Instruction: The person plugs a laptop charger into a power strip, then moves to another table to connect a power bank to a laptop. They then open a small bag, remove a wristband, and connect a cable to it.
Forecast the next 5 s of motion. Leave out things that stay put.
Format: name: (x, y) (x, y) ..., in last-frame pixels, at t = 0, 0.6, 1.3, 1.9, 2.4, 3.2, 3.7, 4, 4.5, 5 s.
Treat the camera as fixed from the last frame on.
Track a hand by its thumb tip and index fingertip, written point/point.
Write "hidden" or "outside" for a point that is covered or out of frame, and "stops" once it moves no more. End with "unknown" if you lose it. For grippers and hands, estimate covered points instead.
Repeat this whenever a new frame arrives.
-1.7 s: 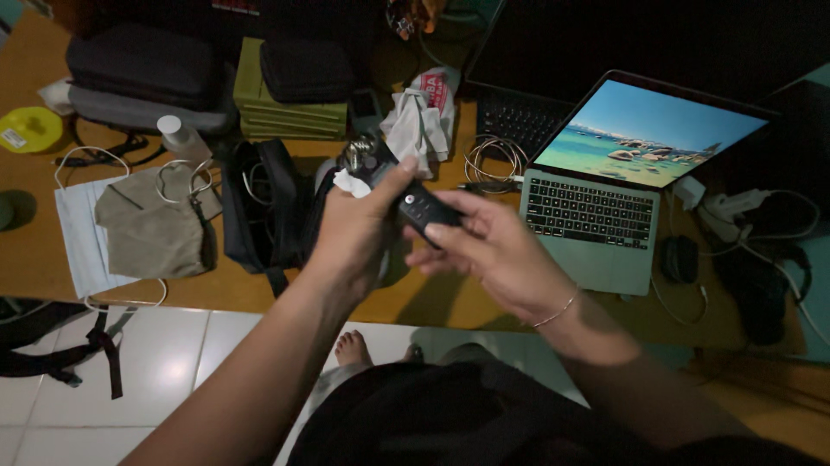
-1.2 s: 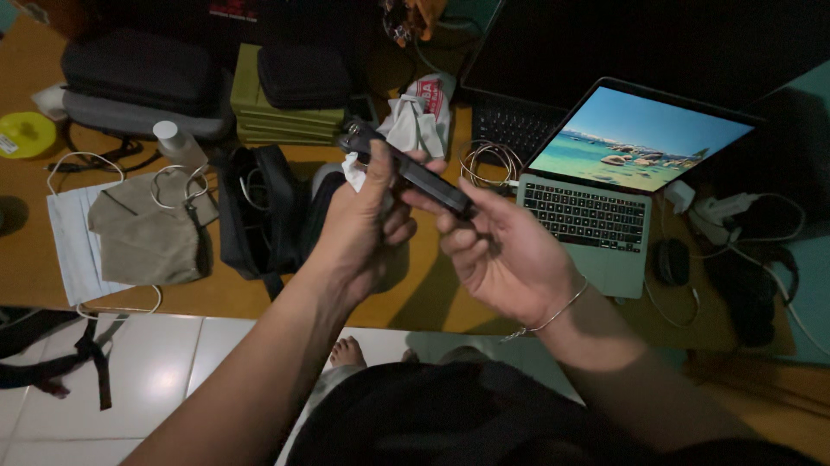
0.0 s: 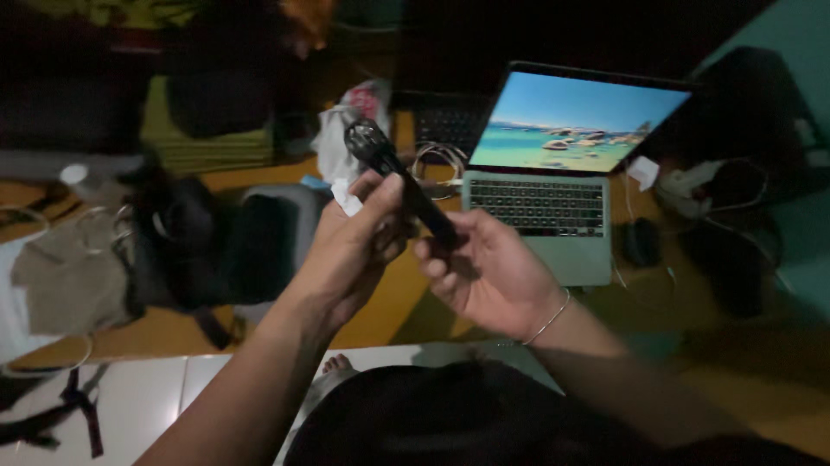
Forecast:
black handheld audio recorder: (399, 181) (765, 179) outside (797, 188) (783, 182) (660, 238) (692, 223) (675, 225) (687, 226) (679, 238)
crumpled white tissue: (345, 197) (752, 190) (761, 185) (710, 209) (740, 198) (647, 237) (679, 227) (662, 231) (672, 233) (664, 245)
white charging cable: (642, 291) (642, 291) (642, 291) (642, 291) (642, 291) (622, 309) (694, 279) (681, 277) (669, 288) (665, 286)
left hand: (396, 179)/(412, 178) (810, 210)/(782, 154) (786, 164)/(801, 181) (735, 189)/(746, 210) (789, 184)/(756, 196) (678, 240)/(666, 248) (695, 217)/(693, 238) (685, 227)/(675, 238) (689, 228)/(684, 243) (694, 244)/(683, 245)
right hand: (458, 215)/(425, 228) (731, 194)/(700, 197) outside outside (809, 213)/outside (666, 279)/(668, 278) (735, 232)/(717, 230) (712, 242)/(692, 245) (696, 248)/(683, 249) (691, 260)/(677, 265)

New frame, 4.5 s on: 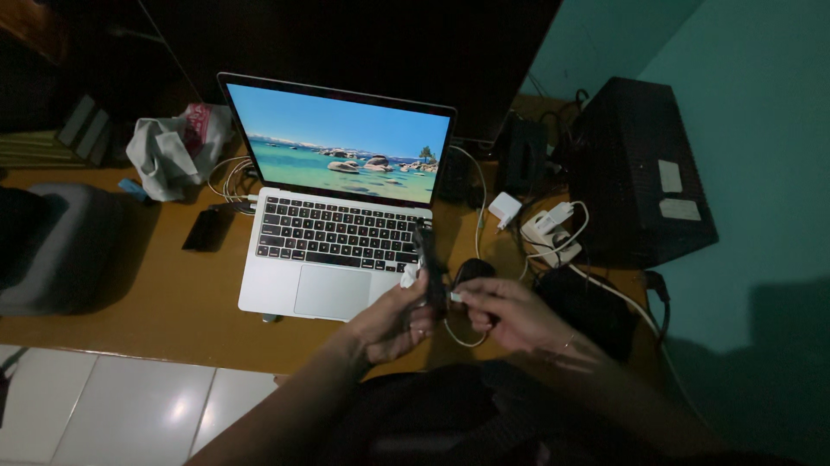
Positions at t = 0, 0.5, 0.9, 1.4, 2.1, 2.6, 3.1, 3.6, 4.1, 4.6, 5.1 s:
black handheld audio recorder: (431, 268) (437, 282) (453, 314) (454, 315) (457, 290) (451, 288) (454, 306) (450, 317) (445, 317) (441, 320) (438, 320)
crumpled white tissue: (410, 274) (417, 288) (443, 320) (444, 323) (442, 301) (433, 300) (444, 314) (449, 328) (442, 315) (437, 317) (434, 317)
white charging cable: (462, 343) (473, 341) (491, 362) (489, 370) (489, 350) (463, 361) (475, 371) (475, 377) (445, 385) stops
left hand: (424, 270)/(433, 288) (447, 291)/(447, 291) (462, 342)/(448, 310) (461, 344)/(447, 316) (457, 326)/(442, 295) (449, 323)/(436, 293) (459, 330)/(445, 292) (447, 343)/(435, 322) (438, 335)/(430, 328) (438, 338)/(427, 334) (437, 347)/(426, 339)
right hand: (472, 297)/(458, 297) (476, 312)/(468, 316) (481, 341)/(476, 339) (480, 347)/(475, 345) (472, 331)/(468, 329) (466, 322)/(465, 317) (469, 342)/(463, 337) (480, 353)/(469, 346) (474, 354)/(465, 337) (461, 355)/(456, 351) (462, 359)/(455, 352)

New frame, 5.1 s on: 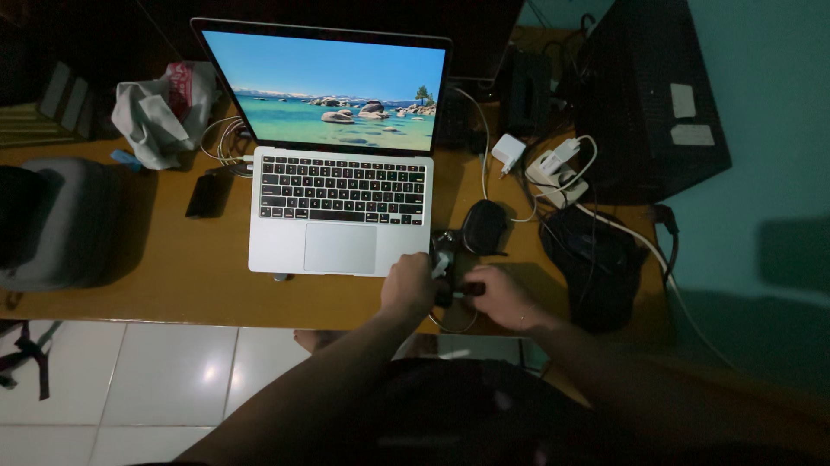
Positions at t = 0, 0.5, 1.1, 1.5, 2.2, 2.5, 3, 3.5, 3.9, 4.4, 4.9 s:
black handheld audio recorder: (444, 267) (444, 265) (446, 251) (444, 249) (446, 249) (449, 246) (453, 242) (454, 235) (442, 239) (445, 243) (465, 222)
crumpled white tissue: (440, 264) (439, 264) (442, 255) (440, 257) (446, 260) (453, 264) (441, 245) (441, 247) (430, 254) (433, 256) (435, 227)
white charging cable: (451, 331) (448, 333) (454, 317) (454, 321) (455, 321) (462, 313) (475, 301) (501, 282) (492, 258) (490, 274) (480, 285)
left hand: (445, 292)/(433, 285) (444, 285)/(432, 275) (447, 277)/(435, 261) (450, 275)/(437, 258) (451, 278)/(438, 257) (447, 296)/(439, 245) (457, 253)/(452, 264) (461, 262)/(455, 268) (449, 269)/(445, 278) (455, 272)/(452, 266) (458, 271)/(440, 243)
right hand: (469, 302)/(463, 296) (470, 303)/(463, 282) (471, 283)/(461, 272) (472, 291)/(463, 268) (471, 289)/(464, 269) (470, 287)/(459, 269) (490, 256)/(483, 244) (504, 231)/(497, 224) (509, 196)/(505, 187) (499, 218)/(495, 212) (485, 237)/(476, 241)

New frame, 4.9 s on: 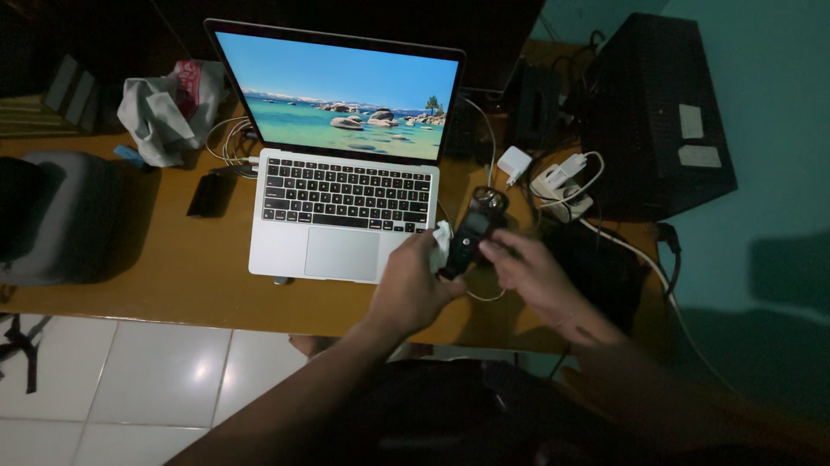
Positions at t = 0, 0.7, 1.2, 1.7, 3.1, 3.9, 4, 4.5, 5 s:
black handheld audio recorder: (472, 233) (451, 246) (444, 263) (445, 280) (426, 281) (517, 272) (518, 271) (504, 260) (494, 264)
crumpled white tissue: (442, 237) (431, 262) (425, 272) (421, 293) (397, 296) (503, 288) (504, 285) (496, 279) (485, 281)
white charging cable: (485, 298) (482, 306) (483, 308) (483, 308) (501, 233) (552, 222) (541, 218) (527, 222) (523, 221)
left hand: (463, 283)/(446, 253) (456, 278)/(447, 276) (443, 292)/(436, 292) (435, 317)/(428, 313) (409, 326)/(414, 314) (525, 311)/(515, 298) (524, 308)/(512, 301) (520, 300)/(498, 279) (514, 306)/(480, 280)
right hand: (491, 248)/(482, 253) (475, 257)/(467, 259) (493, 265)/(484, 265) (478, 255)/(505, 242) (553, 164)/(545, 168) (570, 296)/(562, 290) (563, 298)/(554, 295) (551, 293)/(545, 292) (529, 306)/(521, 294)

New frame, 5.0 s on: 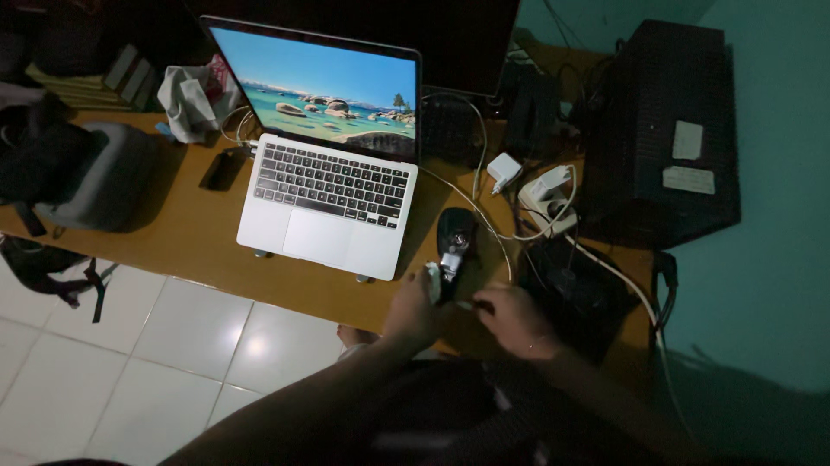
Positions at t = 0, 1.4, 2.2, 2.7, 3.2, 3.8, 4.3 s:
black handheld audio recorder: (450, 265) (423, 278) stops
crumpled white tissue: (433, 280) (413, 295) (412, 296) (407, 299) (378, 303) (314, 275) (253, 250)
white charging cable: (490, 227) (477, 218) (476, 218) (477, 220) (483, 266) stops
left hand: (456, 308)/(430, 278) (438, 318)/(408, 290) (435, 323)/(403, 295) (430, 323)/(403, 303) (377, 315)/(376, 306) (337, 295)/(362, 309) (253, 238)/(278, 247)
right hand: (478, 312)/(475, 300) (455, 316)/(449, 304) (450, 318)/(442, 305) (448, 322)/(444, 305) (466, 318)/(472, 319) (464, 323)/(448, 322) (323, 287)/(312, 292)

